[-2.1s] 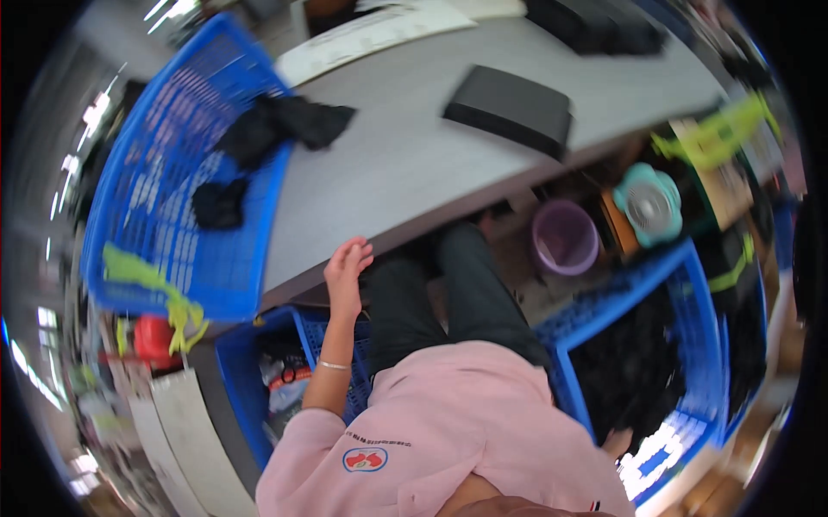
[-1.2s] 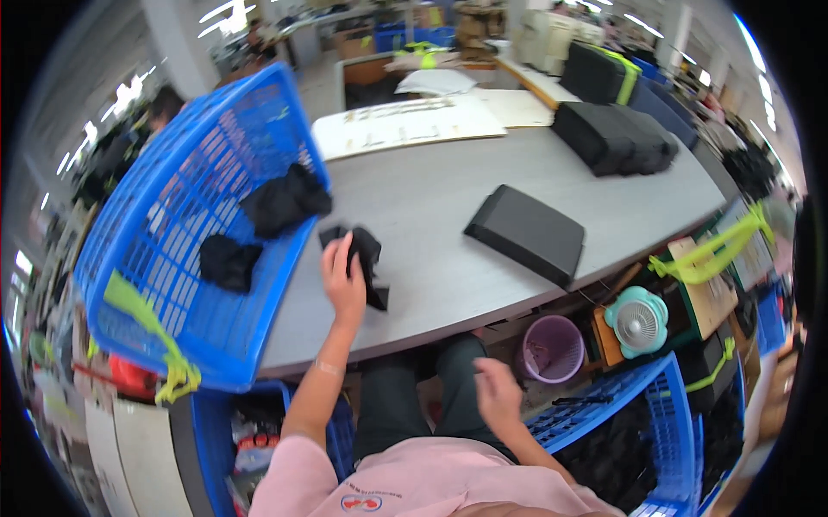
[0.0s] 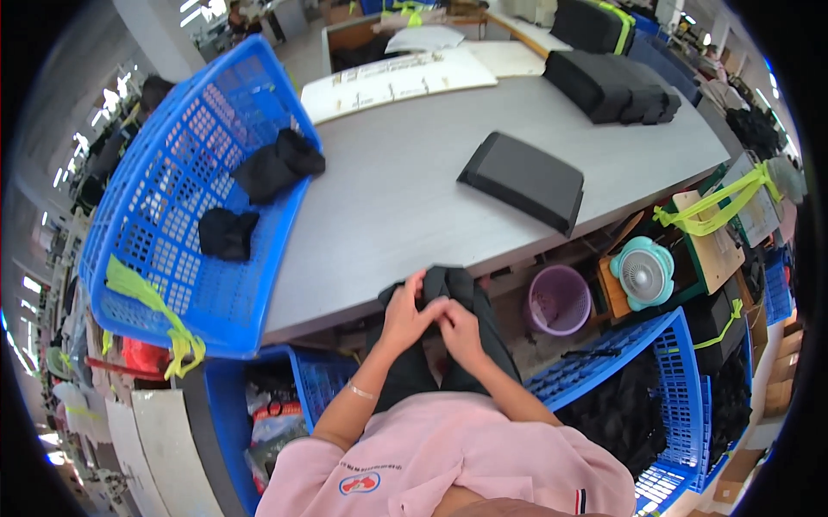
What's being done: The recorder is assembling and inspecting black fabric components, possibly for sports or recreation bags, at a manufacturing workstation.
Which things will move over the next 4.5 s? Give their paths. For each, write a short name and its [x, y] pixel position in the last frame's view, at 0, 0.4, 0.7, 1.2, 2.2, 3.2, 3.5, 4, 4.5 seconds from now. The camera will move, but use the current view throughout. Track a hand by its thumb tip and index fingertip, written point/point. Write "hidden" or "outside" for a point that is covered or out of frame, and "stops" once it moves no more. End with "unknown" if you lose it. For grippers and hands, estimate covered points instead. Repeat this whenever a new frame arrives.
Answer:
black fabric sleeve with loop: [437, 287] [429, 276] [448, 291] [447, 303] [471, 326] [393, 291] [439, 336] [471, 372] [388, 323]
left hand: [439, 299]/[424, 273] [459, 314]/[472, 306] [471, 330]/[482, 322] [487, 340]/[496, 333] [437, 299]/[419, 270] [349, 237]/[356, 240] [441, 284]/[442, 283] [452, 367]/[472, 359] [394, 292]/[384, 256]
right hand: [440, 314]/[438, 311] [443, 329]/[439, 322] [457, 326]/[457, 315] [445, 298]/[444, 285] [436, 327]/[422, 302] [448, 356]/[437, 343] [464, 311]/[485, 277] [431, 302]/[432, 301] [448, 310]/[442, 310]

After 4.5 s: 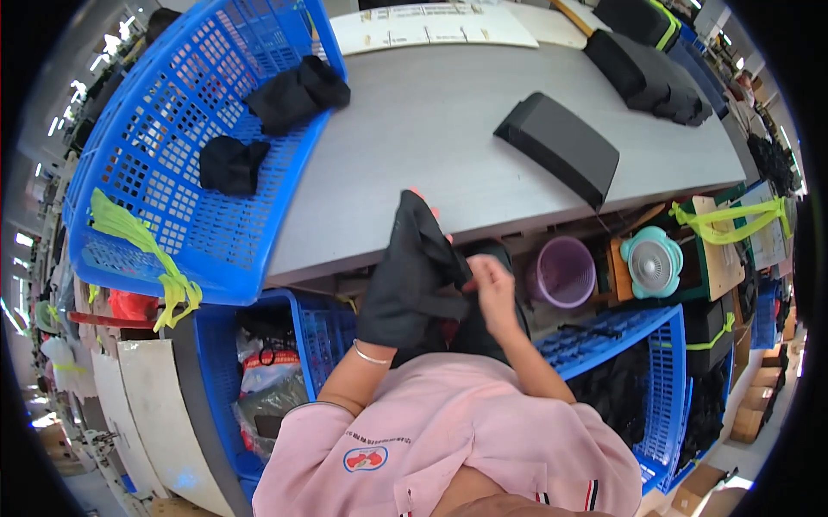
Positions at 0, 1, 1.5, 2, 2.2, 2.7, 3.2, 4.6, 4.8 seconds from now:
black fabric sleeve with loop: [411, 274] [416, 299] [423, 273] [406, 286] [413, 249] [441, 187] [458, 205] [433, 183] [449, 187]
left hand: [430, 241]/[418, 201] [459, 306]/[468, 265] [456, 272]/[467, 247] [418, 264]/[434, 244] [405, 263]/[410, 246] [395, 224]/[368, 209] [399, 204]/[427, 194] [413, 215]/[409, 197] [409, 229]/[405, 203]
right hand: [473, 267]/[465, 266] [485, 287]/[485, 288] [483, 265]/[501, 233] [462, 319]/[469, 311] [485, 257]/[497, 247] [472, 217]/[471, 211] [480, 216]/[471, 198] [480, 205]/[482, 198] [500, 224]/[502, 208]

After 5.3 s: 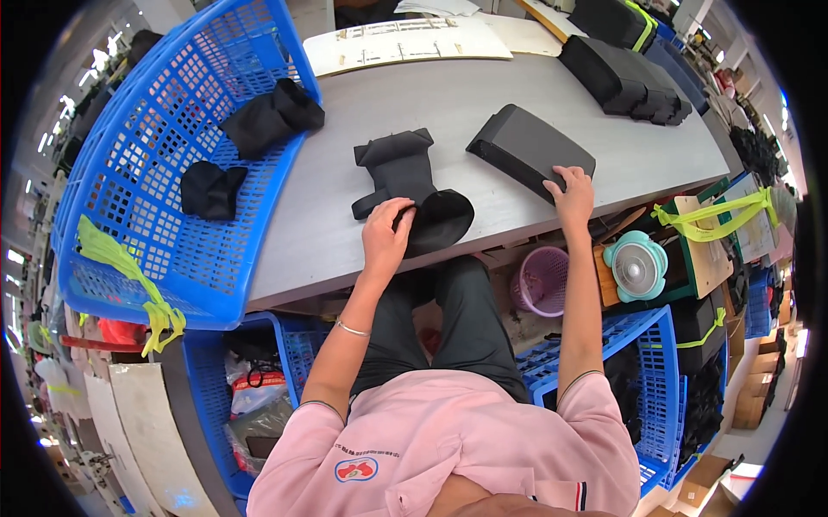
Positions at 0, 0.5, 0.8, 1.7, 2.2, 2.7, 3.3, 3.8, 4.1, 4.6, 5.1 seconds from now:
black fabric sleeve with loop: [411, 189] [398, 195] [398, 195] [398, 195] [408, 180] [465, 232] [475, 238] [461, 241] [456, 242] [472, 219] [454, 211]
dark gray foam insert sheet: [540, 147] [533, 177] [456, 253] [447, 279] [441, 251] hidden hidden hidden hidden hidden hidden
left hand: [412, 213]/[409, 202] [482, 268]/[479, 236] [463, 300]/[488, 268] [408, 278]/[402, 264] [388, 240]/[404, 202] [463, 326]/[469, 288] [464, 308]/[459, 271] [458, 308]/[466, 275] [459, 311]/[465, 273] [413, 290]/[412, 266] [429, 290]/[437, 283]
right hand: [545, 185]/[558, 167] [531, 225]/[537, 226] [481, 321]/[481, 315] [474, 328]/[477, 302] [471, 310]/[472, 276] [484, 263]/[475, 249] [496, 240]/[476, 232] [497, 259]/[474, 251] [486, 253]/[466, 250] [458, 250]/[457, 237] [428, 276]/[425, 267]

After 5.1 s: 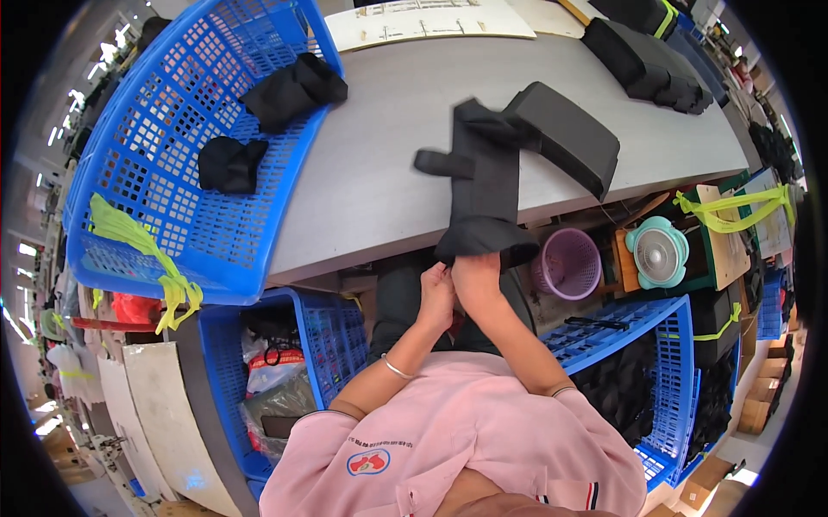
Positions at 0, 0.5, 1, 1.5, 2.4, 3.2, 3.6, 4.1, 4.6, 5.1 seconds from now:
black fabric sleeve with loop: [484, 184] [469, 186] [457, 206] [488, 270] [616, 376] hidden hidden hidden hidden hidden
black fabric sleeve with loop: [279, 98] [279, 98] [279, 98] [279, 98] [279, 98] [284, 100] [405, 155] [502, 259] [508, 293] [519, 234]
left hand: [455, 265]/[463, 258] [440, 253]/[432, 240] [416, 262]/[416, 257] [439, 281]/[445, 271] [449, 266]/[451, 247] [258, 106]/[263, 93] [402, 179]/[413, 162] [521, 338]/[538, 325] [466, 226]/[469, 230] [531, 321]/[532, 289]
right hand: [454, 251]/[451, 242] [442, 245]/[448, 231] [445, 278]/[450, 273] [521, 271]/[516, 261] [637, 374]/[636, 368] [605, 316]/[614, 308] [456, 266]/[448, 241] [499, 183]/[476, 175] [503, 225]/[492, 208] [524, 190]/[509, 179]

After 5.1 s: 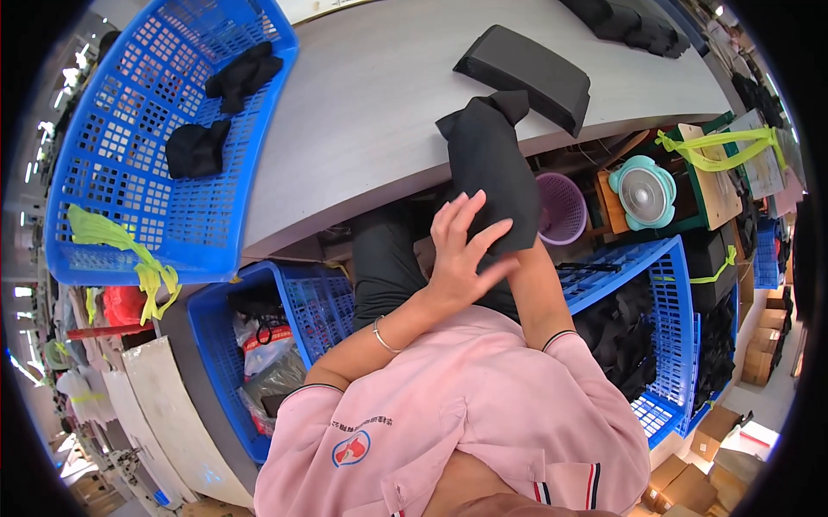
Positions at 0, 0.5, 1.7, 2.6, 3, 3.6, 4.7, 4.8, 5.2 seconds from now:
black fabric sleeve with loop: [490, 174] [408, 173] [492, 258] [383, 229] [346, 239] [361, 218] [372, 122] [372, 115] [402, 100]
left hand: [511, 261]/[506, 224] [378, 123]/[389, 130] [451, 229]/[472, 240] [426, 229]/[426, 205] [407, 213]/[404, 183] [407, 232]/[406, 203] [347, 169]/[343, 160] [354, 150]/[353, 142] [398, 161]/[400, 149]
right hand: [487, 126]/[471, 118] [425, 227]/[421, 206] [446, 183]/[451, 205] [444, 228]/[435, 236] [438, 234]/[431, 234] [438, 198]/[452, 157] [438, 154]/[433, 149] [430, 160]/[422, 156] [444, 172]/[437, 156]

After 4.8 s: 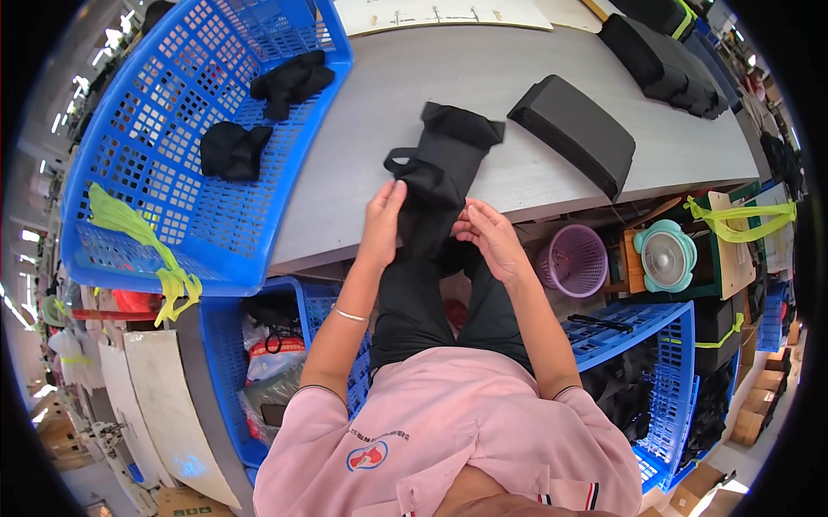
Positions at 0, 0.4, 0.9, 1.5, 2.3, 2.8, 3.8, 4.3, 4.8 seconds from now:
black fabric sleeve with loop: [441, 174] [480, 168] [474, 179] [461, 150] [456, 161] [456, 161] [456, 161] [456, 161] [451, 142]
dark gray foam insert sheet: [578, 129] [578, 129] [578, 129] [578, 129] [582, 124] [466, 221] [501, 271] [515, 277] [476, 222]
left hand: [401, 187]/[399, 177] [444, 207]/[446, 193] [459, 213]/[452, 204] [416, 179]/[417, 173] [501, 243]/[501, 222] [481, 269]/[499, 225] [449, 241]/[464, 241] [421, 249]/[416, 242] [448, 203]/[454, 184]
right hand: [474, 209]/[466, 203] [487, 226]/[482, 207] [490, 218]/[489, 200] [506, 191]/[507, 178] [590, 148]/[594, 144] [504, 291]/[506, 283] [545, 315]/[545, 289] [573, 311]/[563, 287] [497, 276]/[498, 245]

